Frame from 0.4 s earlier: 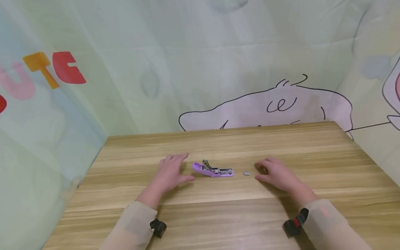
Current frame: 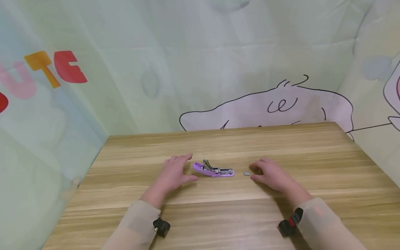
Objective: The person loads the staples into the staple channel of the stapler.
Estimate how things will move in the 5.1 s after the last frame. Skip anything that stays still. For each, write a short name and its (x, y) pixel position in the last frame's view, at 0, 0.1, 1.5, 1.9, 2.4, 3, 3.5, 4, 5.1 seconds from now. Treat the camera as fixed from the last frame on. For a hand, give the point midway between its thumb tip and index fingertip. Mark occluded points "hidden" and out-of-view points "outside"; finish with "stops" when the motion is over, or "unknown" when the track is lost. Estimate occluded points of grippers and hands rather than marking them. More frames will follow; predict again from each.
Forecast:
silver strip of staples: (247, 174) (247, 174) (244, 173) (241, 171) (235, 169) (225, 171) (224, 172) hidden hidden
right hand: (242, 171) (242, 171) (236, 173) (233, 171) (227, 170) (220, 171) stops

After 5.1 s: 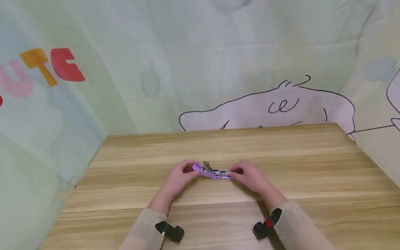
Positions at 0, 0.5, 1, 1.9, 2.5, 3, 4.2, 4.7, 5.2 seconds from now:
small purple stapler: (213, 173) (216, 173) (220, 172) (223, 172) (225, 172) (226, 172) (225, 172) (224, 172) (222, 172)
left hand: (192, 167) (201, 164) (209, 163) (218, 165) (221, 168) (223, 169) (221, 168) (218, 167) (208, 166)
right hand: (221, 173) (221, 172) (221, 172) (221, 173) (226, 164) (228, 164) (230, 167) stops

